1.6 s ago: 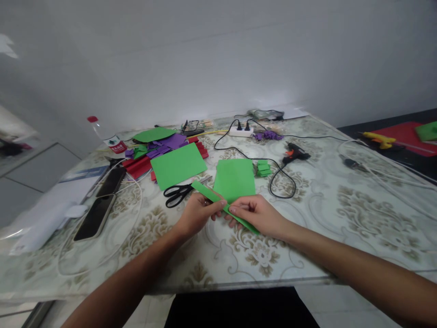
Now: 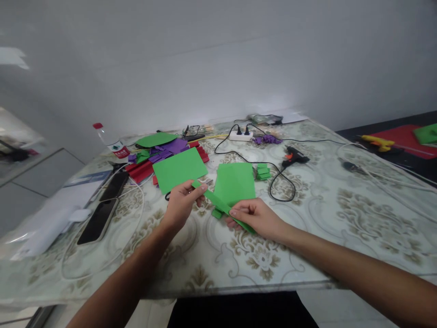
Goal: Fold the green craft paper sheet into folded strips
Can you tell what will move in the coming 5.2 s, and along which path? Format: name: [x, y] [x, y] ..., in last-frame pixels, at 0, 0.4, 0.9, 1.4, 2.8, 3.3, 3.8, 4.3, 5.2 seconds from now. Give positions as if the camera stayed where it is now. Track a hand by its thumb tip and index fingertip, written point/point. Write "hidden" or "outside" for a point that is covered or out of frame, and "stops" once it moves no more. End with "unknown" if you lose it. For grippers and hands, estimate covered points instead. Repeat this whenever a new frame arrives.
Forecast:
folded green paper strip: [223, 207] [244, 239] [218, 207] [219, 207] [223, 202] stops
left hand: [206, 185]/[202, 194] [232, 208]/[226, 214] [204, 184]/[198, 191] [199, 180]/[198, 183] [195, 176]/[187, 201] [202, 184]/[194, 203] [202, 194]/[201, 188] [198, 196]/[196, 184] [200, 200]/[199, 201]
right hand: [229, 211]/[228, 219] [225, 213]/[227, 227] [224, 217]/[228, 228] [225, 215]/[228, 225] [228, 209]/[229, 219] [228, 208]/[229, 218] stops

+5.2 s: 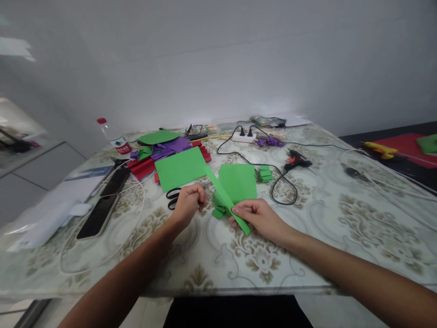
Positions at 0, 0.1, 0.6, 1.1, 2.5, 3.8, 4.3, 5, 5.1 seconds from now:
folded green paper strip: [227, 200] [227, 201] [225, 202] [224, 201] [231, 217] [238, 214] [238, 209] [233, 203] [233, 203]
left hand: [202, 199]/[201, 200] [200, 203]/[195, 204] [220, 198]/[225, 191] [225, 200]/[227, 197] [235, 215]/[224, 212] [236, 226]/[239, 225] [234, 216]/[224, 224] [228, 206]/[221, 215] [228, 205]/[220, 214]
right hand: [231, 208]/[231, 216] [231, 208]/[231, 216] [232, 209]/[230, 215] [232, 209]/[228, 213] [229, 214]/[237, 215] [236, 205]/[242, 205] [242, 195]/[249, 189] [237, 205]/[234, 202] [238, 208]/[235, 203]

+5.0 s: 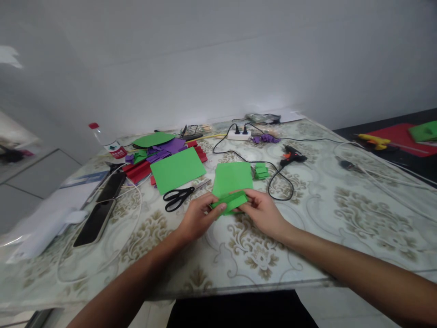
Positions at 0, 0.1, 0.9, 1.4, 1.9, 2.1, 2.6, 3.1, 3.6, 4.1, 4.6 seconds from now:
folded green paper strip: [229, 202] [229, 202] [228, 202] [227, 202] [226, 205] [226, 207] [226, 205] [225, 213] [224, 217] [224, 217] [220, 211]
left hand: [224, 205]/[218, 214] [224, 205]/[217, 214] [224, 205]/[215, 212] [224, 205]/[216, 212] [223, 205]/[222, 198] [225, 207]/[229, 199] [223, 205]/[227, 198] [225, 208]/[228, 201] [225, 208]/[228, 201] [225, 209]/[230, 202] [221, 204]/[224, 197]
right hand: [233, 204]/[230, 201] [234, 207]/[231, 202] [233, 201]/[227, 200] [233, 200]/[228, 202] [231, 202]/[228, 206] [230, 204]/[227, 206] [234, 198]/[239, 197] [231, 205]/[236, 203] [232, 207]/[233, 201] stops

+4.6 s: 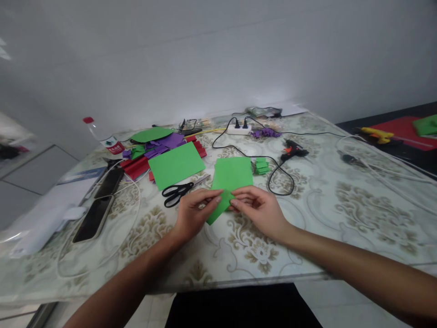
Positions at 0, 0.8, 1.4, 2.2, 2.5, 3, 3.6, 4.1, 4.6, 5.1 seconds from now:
folded green paper strip: [219, 207] [219, 207] [222, 213] [230, 192] [230, 190] [229, 191] [229, 190] [226, 192] [237, 231] [234, 218]
left hand: [220, 199]/[223, 192] [219, 198]/[222, 192] [226, 205]/[231, 200] [213, 195]/[210, 201] [217, 195]/[214, 185] [216, 191]/[215, 193] [218, 192]/[215, 193] [212, 187]/[212, 193] [228, 209]/[224, 220] [221, 206]/[225, 196]
right hand: [232, 202]/[232, 195] [231, 202]/[231, 198] [230, 204]/[230, 202] [238, 189]/[237, 190] [241, 186]/[242, 186] [241, 185]/[242, 185] [240, 185]/[241, 186] [237, 188]/[240, 190] [225, 229]/[232, 236] [227, 212]/[228, 218]

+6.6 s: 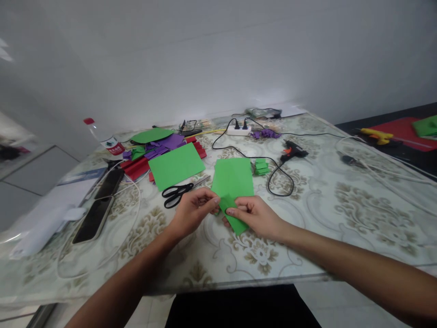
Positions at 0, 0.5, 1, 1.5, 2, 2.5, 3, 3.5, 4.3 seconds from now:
folded green paper strip: [234, 215] [233, 220] [233, 221] [234, 219] [237, 231] [237, 224] [222, 231] [216, 229] [224, 235]
left hand: [221, 200]/[218, 204] [223, 202]/[221, 206] [224, 202]/[223, 206] [221, 201]/[220, 205] [228, 211]/[225, 215] [219, 202]/[215, 207] [225, 207]/[224, 212] [220, 204]/[217, 209] [226, 211]/[225, 215]
right hand: [225, 210]/[233, 219] [223, 215]/[236, 221] [223, 216]/[236, 223] [224, 212]/[240, 219] [226, 207]/[229, 211] [229, 200]/[232, 207] [225, 211]/[229, 212] [227, 209]/[231, 212] [230, 213]/[231, 205]

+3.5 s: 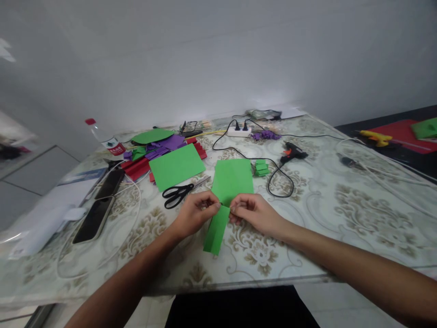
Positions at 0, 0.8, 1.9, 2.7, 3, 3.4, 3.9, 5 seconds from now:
folded green paper strip: [216, 230] [225, 236] [219, 226] [229, 239] [229, 238] [230, 234] [233, 234] [227, 210]
left hand: [220, 205]/[218, 209] [227, 212]/[226, 216] [220, 202]/[217, 208] [221, 216]/[221, 218] [220, 214]/[220, 217] [216, 204]/[215, 207] [224, 213]/[227, 208] [221, 202]/[216, 198]
right hand: [228, 209]/[231, 213] [230, 214]/[231, 206] [231, 206]/[231, 207] [229, 216]/[230, 218] [229, 214]/[231, 217] [230, 211]/[232, 213] [230, 207]/[232, 212] [231, 203]/[231, 199]

